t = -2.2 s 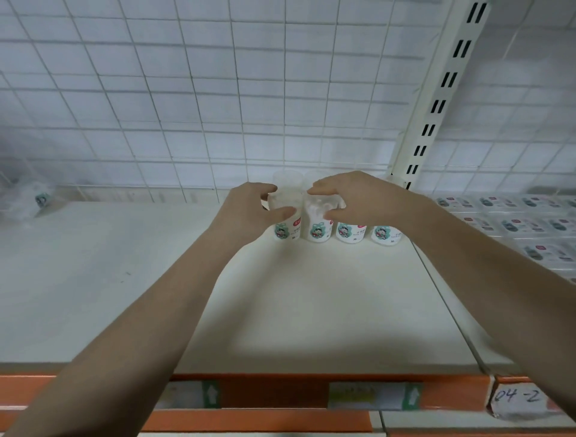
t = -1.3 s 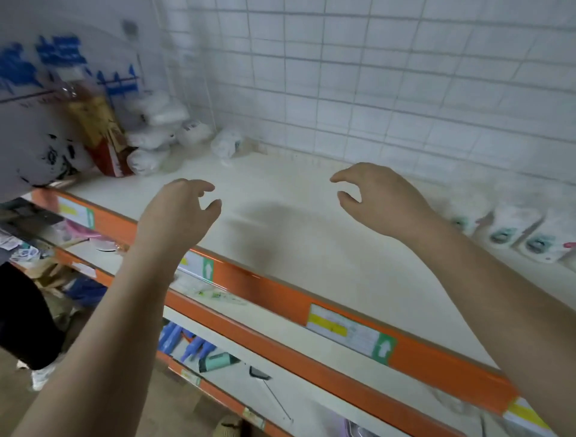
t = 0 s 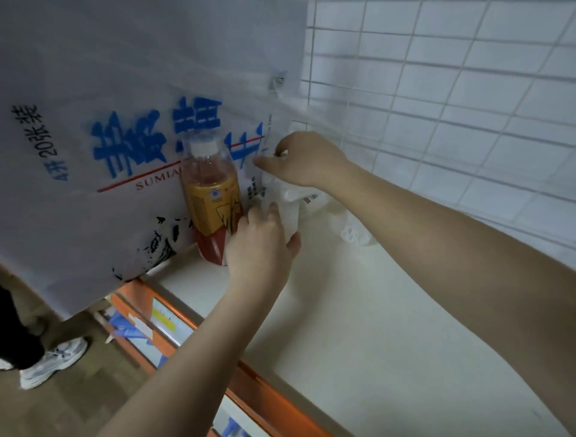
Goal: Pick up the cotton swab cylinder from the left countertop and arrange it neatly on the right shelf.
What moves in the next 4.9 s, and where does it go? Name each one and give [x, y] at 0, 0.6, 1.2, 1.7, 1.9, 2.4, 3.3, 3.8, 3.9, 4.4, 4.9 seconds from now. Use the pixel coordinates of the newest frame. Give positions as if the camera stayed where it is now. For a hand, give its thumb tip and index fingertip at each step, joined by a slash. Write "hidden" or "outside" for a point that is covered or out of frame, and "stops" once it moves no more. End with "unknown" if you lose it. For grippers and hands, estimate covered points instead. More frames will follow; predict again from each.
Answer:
clear rectangular floss pick box: [284, 214] [279, 234] [269, 308] outside hidden hidden hidden hidden hidden hidden hidden
clear rectangular floss pick box: [290, 185] [298, 190] [393, 264] hidden hidden hidden hidden hidden hidden hidden hidden
left hand: [297, 226]/[272, 197] [293, 253]/[270, 221] [281, 330]/[260, 277] outside unknown
right hand: [252, 155]/[277, 164] [295, 158]/[313, 179] [369, 257]/[392, 243] unknown

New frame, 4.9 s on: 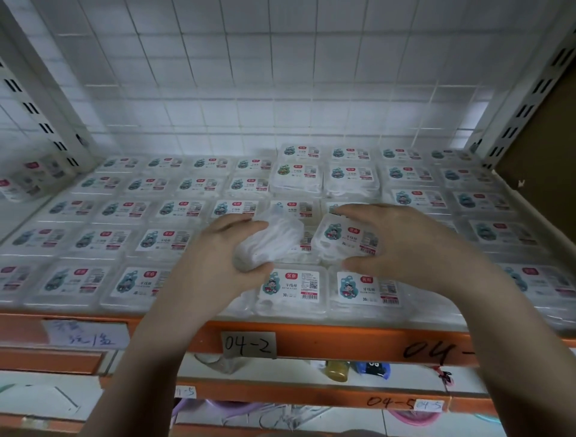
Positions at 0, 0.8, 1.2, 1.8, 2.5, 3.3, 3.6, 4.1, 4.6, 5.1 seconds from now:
clear rectangular floss pick box: [269, 241] [252, 237] [257, 232] [297, 190] [281, 198] [295, 198] [292, 201] [292, 201] hidden hidden
clear rectangular floss pick box: [347, 239] [340, 244] [346, 194] [348, 198] [350, 202] [350, 202] [350, 202] [350, 202] hidden hidden
left hand: [280, 266]/[271, 224] [240, 213]/[227, 217] [281, 253]/[280, 202] [313, 162]/[287, 162] [288, 218]/[275, 169] [293, 209]/[290, 179] [271, 228]/[274, 195] outside/[9, 309] outside outside
right hand: [334, 260]/[323, 199] [335, 262]/[310, 216] [344, 208]/[329, 170] [284, 238]/[292, 213] [326, 244]/[325, 216] [329, 295]/[325, 275] [328, 294]/[325, 275] [114, 309]/[142, 280] outside outside

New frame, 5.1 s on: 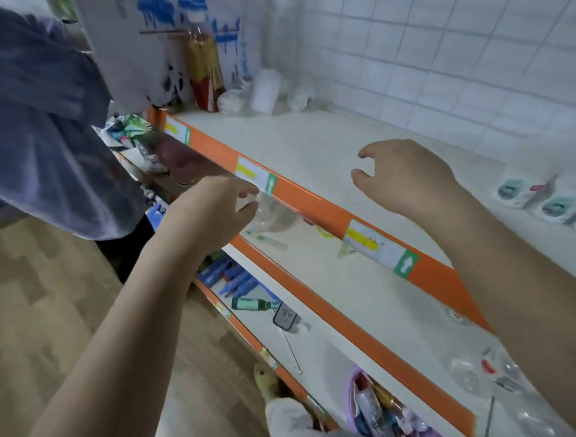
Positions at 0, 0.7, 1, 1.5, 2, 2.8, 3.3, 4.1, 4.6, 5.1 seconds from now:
wrapped cotton swab cylinder: [232, 102] [232, 102] [238, 93] [236, 90] [282, 105] [508, 203] [537, 218] [575, 213] outside outside
wrapped cotton swab cylinder: [301, 97] [301, 97] [297, 92] [311, 83] [358, 117] outside outside outside outside outside
left hand: [255, 199]/[260, 184] [236, 90]/[229, 85] [243, 97]/[231, 79] [232, 96]/[231, 79] [275, 106]/[286, 94] [524, 211]/[521, 162] [572, 226]/[571, 190] outside outside outside
right hand: [356, 164]/[366, 158] [296, 79]/[308, 75] [290, 83]/[307, 85] [302, 83]/[322, 70] [345, 115]/[375, 96] outside outside outside outside outside

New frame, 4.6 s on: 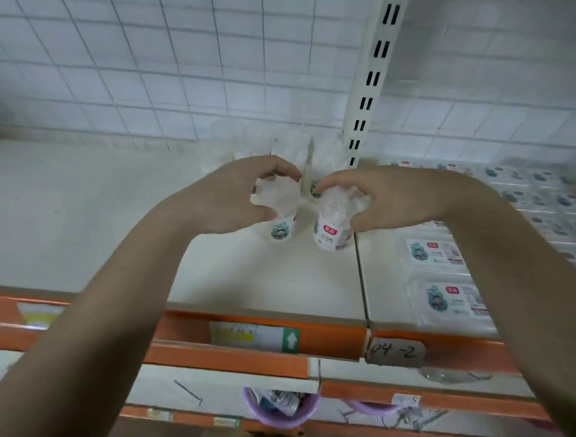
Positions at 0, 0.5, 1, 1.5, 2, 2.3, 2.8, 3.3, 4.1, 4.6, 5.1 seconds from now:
wrapped cotton swab cylinder: [279, 211] [278, 204] [275, 195] [290, 193] stops
wrapped cotton swab cylinder: [336, 219] [334, 220] [338, 203] [332, 201] [328, 202] stops
left hand: [284, 217]/[304, 177] [300, 208]/[274, 168] [289, 195]/[273, 164] [301, 195]/[287, 160] [208, 188]/[201, 169] outside outside outside outside outside outside
right hand: [341, 224]/[308, 189] [318, 200]/[348, 187] [323, 195]/[329, 153] [329, 194]/[320, 165] [285, 187]/[272, 163] [155, 208]/[140, 177] outside outside outside outside outside

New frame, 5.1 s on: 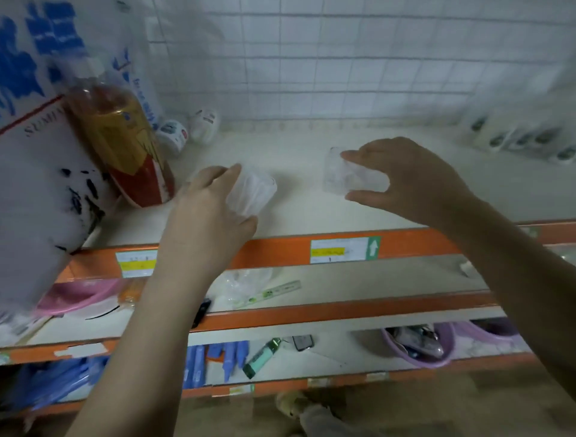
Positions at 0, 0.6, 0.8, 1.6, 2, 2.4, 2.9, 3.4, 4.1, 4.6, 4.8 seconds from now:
clear rectangular floss pick box: [250, 191] [573, 268] outside outside outside outside outside hidden hidden outside outside
clear rectangular floss pick box: [355, 174] outside outside outside outside outside outside outside outside outside outside
left hand: [249, 218]/[237, 163] [560, 296]/[575, 235] outside outside outside outside outside outside outside outside outside
right hand: [348, 196]/[342, 154] outside outside outside outside outside outside outside outside outside outside

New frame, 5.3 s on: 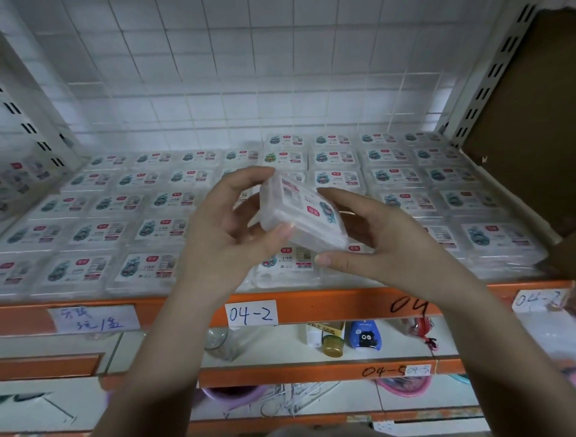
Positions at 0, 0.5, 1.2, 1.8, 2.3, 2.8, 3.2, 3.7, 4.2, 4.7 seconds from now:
clear rectangular floss pick box: [302, 213] [307, 239] [289, 215] [280, 216] [285, 211] hidden hidden hidden hidden hidden
left hand: [291, 228]/[282, 173] [306, 223]/[314, 216] [299, 245]/[260, 178] [280, 231]/[259, 183] [220, 232]/[211, 202] outside outside outside outside outside
right hand: [317, 266]/[308, 186] [335, 238]/[292, 193] [308, 249]/[309, 179] [350, 221]/[336, 195] [307, 221]/[289, 194] outside outside outside outside outside

